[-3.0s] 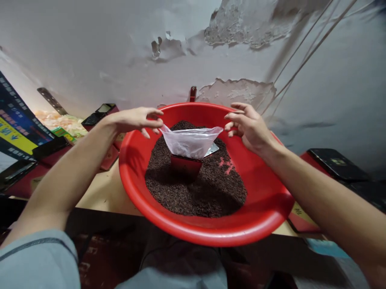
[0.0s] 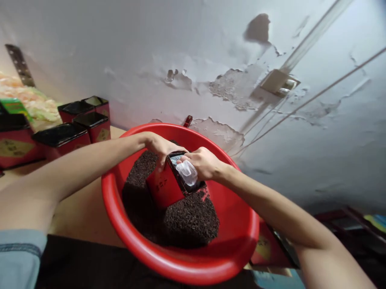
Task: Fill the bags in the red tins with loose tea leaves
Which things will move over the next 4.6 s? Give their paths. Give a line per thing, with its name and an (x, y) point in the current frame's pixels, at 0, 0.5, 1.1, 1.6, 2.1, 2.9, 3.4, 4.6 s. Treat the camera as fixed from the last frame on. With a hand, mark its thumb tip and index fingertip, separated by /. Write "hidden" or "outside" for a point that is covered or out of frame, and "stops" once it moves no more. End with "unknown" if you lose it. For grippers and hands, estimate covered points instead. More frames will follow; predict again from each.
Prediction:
red tea tin: (170, 181) (175, 181) (166, 180) (168, 178) (170, 178) (172, 177) (162, 175) (166, 177)
clear plastic bag: (187, 172) (196, 165) (171, 166) (178, 169) (178, 169) (178, 166) hidden hidden
black tin lid: hidden hidden hidden (195, 170) (190, 168) (183, 154) (170, 162) (176, 167)
left hand: (165, 166)/(187, 161) (186, 141)/(190, 139) (167, 180)/(179, 149) (172, 179)/(177, 170) (173, 177)/(179, 172) (175, 183)/(177, 176) (154, 150)/(154, 151) (174, 158)/(170, 150)
right hand: (181, 168)/(182, 167) (190, 151)/(184, 152) (175, 165)/(177, 168) (195, 162)/(188, 161) (195, 171)/(186, 161) (184, 164)/(185, 147) (163, 181)/(165, 155) (168, 181)/(173, 155)

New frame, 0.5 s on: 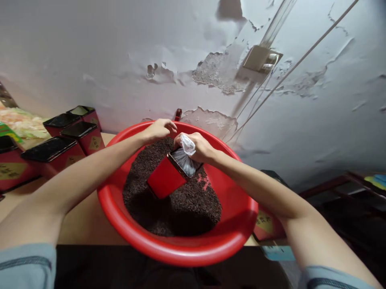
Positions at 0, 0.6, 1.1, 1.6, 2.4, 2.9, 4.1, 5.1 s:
red tea tin: (169, 176) (162, 177) (164, 175) (166, 174) (167, 173) (157, 173) (161, 174) (263, 181)
clear plastic bag: (186, 157) (164, 163) (172, 165) (172, 164) (171, 161) hidden hidden hidden
black tin lid: hidden hidden (190, 162) (187, 162) (173, 149) (162, 159) (168, 162) (281, 169)
left hand: (174, 136)/(178, 133) (162, 177)/(171, 145) (167, 175)/(171, 165) (167, 173)/(173, 167) (170, 178)/(171, 171) (144, 150)/(146, 151) (165, 154)/(162, 148) (270, 170)/(273, 165)
right hand: (178, 144)/(173, 146) (167, 161)/(170, 163) (188, 155)/(182, 155) (193, 163)/(183, 155) (176, 158)/(175, 142) (158, 178)/(158, 153) (163, 177)/(164, 152) (269, 176)/(284, 163)

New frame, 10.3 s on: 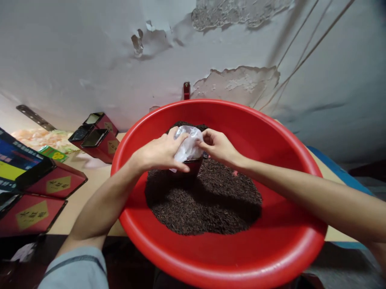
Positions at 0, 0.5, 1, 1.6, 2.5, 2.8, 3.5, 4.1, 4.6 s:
red tea tin: (189, 167) (184, 167) (184, 168) (184, 168) (184, 168) (184, 168) (184, 166) (184, 165) (181, 163)
clear plastic bag: (189, 144) (174, 133) (181, 139) (191, 149) (181, 155) (184, 147) (182, 153) (181, 154) (179, 154)
left hand: (184, 162)/(188, 136) (169, 104)/(163, 108) (165, 130)/(164, 128) (174, 150)/(182, 149) (168, 152)/(174, 152) (161, 155)/(163, 151) (169, 165)/(174, 145) (170, 164)/(172, 149) (169, 170)/(171, 164)
right hand: (195, 141)/(198, 142) (189, 154)/(190, 149) (199, 126)/(190, 130) (203, 142)/(195, 142) (191, 152)/(189, 155) (203, 150)/(197, 144) (199, 160)/(185, 143) (193, 159)/(189, 153) (190, 160)/(190, 156)

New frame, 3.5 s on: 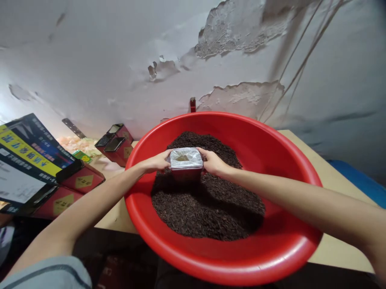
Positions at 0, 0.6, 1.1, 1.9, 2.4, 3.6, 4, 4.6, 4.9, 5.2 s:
left hand: (174, 169)/(179, 152) (175, 169)/(178, 155) (175, 175)/(177, 169) (174, 178)/(175, 175) (181, 147)/(182, 148) unknown
right hand: (201, 166)/(190, 151) (196, 166)/(193, 160) (194, 167)/(195, 163) (196, 176)/(194, 173) (211, 160)/(205, 160) unknown

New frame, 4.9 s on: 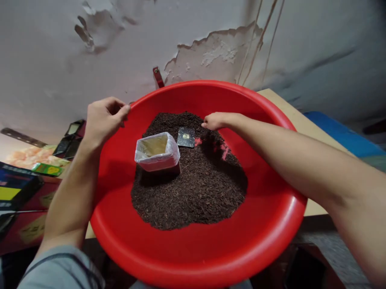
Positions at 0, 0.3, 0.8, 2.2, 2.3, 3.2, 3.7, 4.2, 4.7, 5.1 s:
handful of loose tea leaves: hidden hidden hidden (138, 132) (138, 133) (174, 164) (188, 178) (166, 170) (133, 134) (131, 133)
left hand: (128, 105)/(130, 108) (125, 115)/(130, 114) (142, 123)/(145, 119) (134, 128)/(140, 127) (134, 129)/(140, 127) (162, 138)/(164, 137) (162, 140)/(165, 137) (145, 125)/(150, 129) (141, 128)/(143, 139) (140, 129)/(145, 136)
right hand: (200, 126)/(205, 126) (203, 137)/(205, 132) (183, 169)/(181, 161) (135, 143)/(133, 136) (136, 143)/(133, 138) (205, 155)/(215, 151) (184, 195)/(185, 179) (163, 182)/(162, 173) (131, 146)/(134, 138) (127, 146)/(132, 137)

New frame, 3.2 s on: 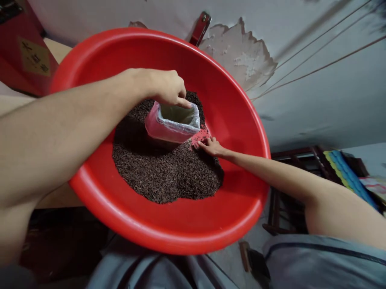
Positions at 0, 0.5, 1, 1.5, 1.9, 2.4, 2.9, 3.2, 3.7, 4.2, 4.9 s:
handful of loose tea leaves: (183, 140) (182, 157) (198, 145) (190, 80) (185, 75) hidden hidden hidden hidden (177, 172) (205, 111)
left hand: (188, 106)/(180, 104) (181, 107)/(179, 106) (179, 76)/(171, 85) (168, 75)/(156, 90) (167, 77)/(162, 89) (165, 76)/(166, 69) (183, 96)/(173, 100) (176, 102)/(171, 104) (175, 104)/(167, 105) (176, 103)/(169, 104) (172, 79)/(163, 89)
right hand: (196, 142)/(202, 141) (175, 172)/(174, 157) (190, 156)/(186, 146) (176, 94)/(177, 85) (167, 90)/(171, 81) (194, 86)/(186, 80) (183, 145)/(188, 146) (170, 178)/(171, 158) (181, 194)/(172, 160) (182, 188)/(171, 167) (194, 131)/(188, 114)

